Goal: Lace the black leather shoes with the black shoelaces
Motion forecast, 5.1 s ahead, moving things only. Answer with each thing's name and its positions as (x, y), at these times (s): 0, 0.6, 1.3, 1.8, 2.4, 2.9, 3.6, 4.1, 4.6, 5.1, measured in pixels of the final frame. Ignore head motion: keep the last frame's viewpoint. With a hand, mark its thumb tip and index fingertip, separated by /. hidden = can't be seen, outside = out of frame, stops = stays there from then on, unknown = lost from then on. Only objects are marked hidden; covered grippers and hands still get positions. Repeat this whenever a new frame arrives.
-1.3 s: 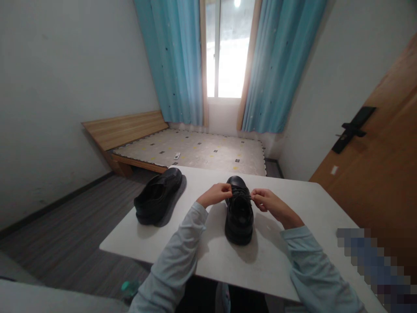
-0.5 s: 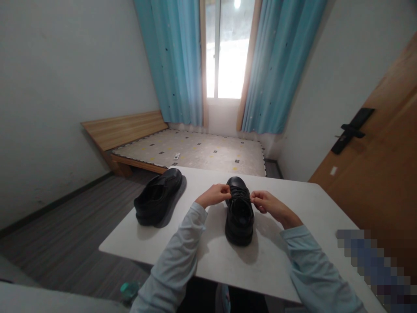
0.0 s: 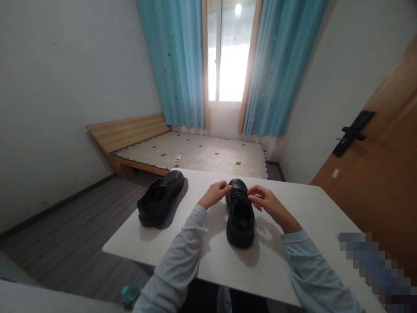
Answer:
laced black leather shoe: (240, 213) (240, 213) (239, 212) (243, 206) (280, 190) (287, 195) stops
left hand: (231, 187)/(228, 193) (229, 190)/(228, 191) (226, 188)/(227, 187) (223, 187)/(226, 186) (222, 187)/(225, 186) (223, 188)/(226, 187) (223, 189)/(226, 189) (223, 189)/(225, 188) (216, 191)/(217, 188) (165, 200)/(162, 191)
right hand: (248, 196)/(249, 195) (241, 212)/(241, 211) (235, 231)/(235, 227) (245, 213)/(242, 208) (281, 193)/(279, 188) (291, 203)/(289, 196) (283, 199)/(283, 193) (238, 211)/(234, 211) (235, 217)/(231, 219) (238, 214)/(234, 216)

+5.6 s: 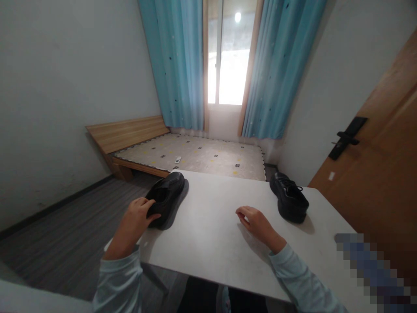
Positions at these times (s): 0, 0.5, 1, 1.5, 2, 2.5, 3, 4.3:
unlaced black leather shoe: (164, 199) (165, 199) (186, 189) (229, 207) (234, 212) (239, 220) stops
gray insole: hidden hidden hidden (170, 202) (170, 202) (170, 202) (170, 202) (173, 192)
left hand: (157, 212)/(156, 205) (158, 209)/(159, 203) (189, 207)/(189, 203) (235, 230)/(236, 228) (244, 237)/(245, 231) (204, 221)/(205, 212) (170, 224)/(170, 215) (165, 212)/(165, 207)
right hand: (240, 215)/(236, 217) (240, 215)/(237, 217) (240, 212)/(237, 213) (247, 201)/(245, 197) (246, 202)/(245, 197) (244, 206)/(243, 198) (246, 207)/(245, 199) (252, 206)/(252, 204)

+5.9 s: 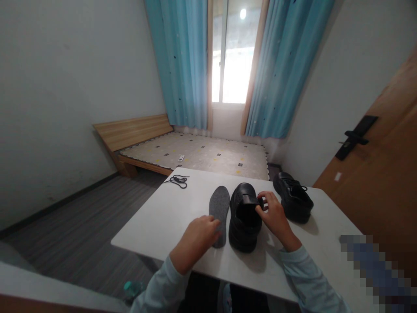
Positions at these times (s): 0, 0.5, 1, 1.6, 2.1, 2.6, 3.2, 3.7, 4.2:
gray insole: (219, 216) (219, 216) (219, 216) (219, 216) (219, 216) (219, 216) (216, 219) (218, 218) (212, 221)
loose black shoelace: (178, 181) (178, 181) (183, 183) (194, 185) (212, 187) (210, 196) (201, 201) stops
left hand: (218, 233)/(219, 229) (190, 183)/(192, 179) (183, 182)/(186, 181) (188, 174)/(192, 174) (212, 179)/(216, 175) (208, 189)/(214, 182) (222, 190)/(221, 187) (224, 182)/(224, 181) (234, 188)/(231, 186)

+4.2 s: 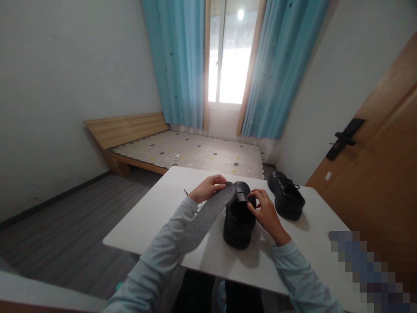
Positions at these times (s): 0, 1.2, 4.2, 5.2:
gray insole: (206, 217) (270, 256) hidden hidden
left hand: (228, 186)/(226, 184) (252, 210)/(251, 209) (256, 209)/(261, 198) (258, 207)/(262, 200)

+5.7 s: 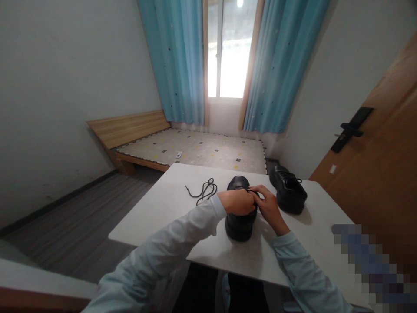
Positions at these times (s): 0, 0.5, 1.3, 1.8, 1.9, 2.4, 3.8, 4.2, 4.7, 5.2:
loose black shoelace: (205, 191) (205, 191) (205, 191) (205, 191) (205, 191) (205, 191) (206, 193) (206, 193) (214, 190) (204, 189)
left hand: (254, 211)/(247, 211) (250, 230)/(248, 216) (249, 233)/(240, 221) (250, 235)/(239, 221) (250, 235)/(239, 220) (250, 236)/(240, 220) (191, 188)/(187, 185) (195, 179)/(194, 178) (222, 174)/(225, 171) (227, 182)/(230, 181)
right hand: (250, 191)/(248, 193) (249, 190)/(247, 191) (248, 191)/(248, 192) (249, 191)/(247, 192) (249, 191)/(247, 192) (248, 191)/(247, 192) (251, 191)/(249, 192) (251, 193)/(247, 192) (247, 194)/(244, 193) (247, 196)/(242, 185)

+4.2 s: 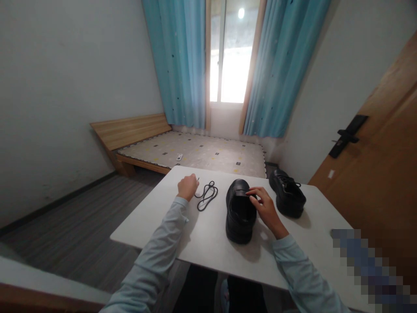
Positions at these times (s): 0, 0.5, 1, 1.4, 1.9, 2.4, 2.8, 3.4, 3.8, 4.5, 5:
loose black shoelace: (207, 196) (215, 193) (205, 192) stops
left hand: (197, 182)/(195, 182) (223, 178)/(225, 175) (227, 186)/(230, 185) (230, 189)/(232, 188) (227, 189)/(227, 189) (226, 189)/(228, 189) (227, 188)/(230, 189) (230, 188)/(232, 185) (230, 187)/(234, 185) (234, 187)/(237, 186) (232, 181)/(233, 183)
right hand: (250, 197)/(246, 196) (247, 197)/(243, 196) (246, 199)/(242, 189) (246, 201)/(236, 184) (245, 201)/(235, 194) (242, 197)/(235, 186) (239, 197)/(234, 192) (236, 189)/(237, 192) (237, 187)/(236, 190) (239, 184)/(238, 186) (249, 188)/(246, 182)

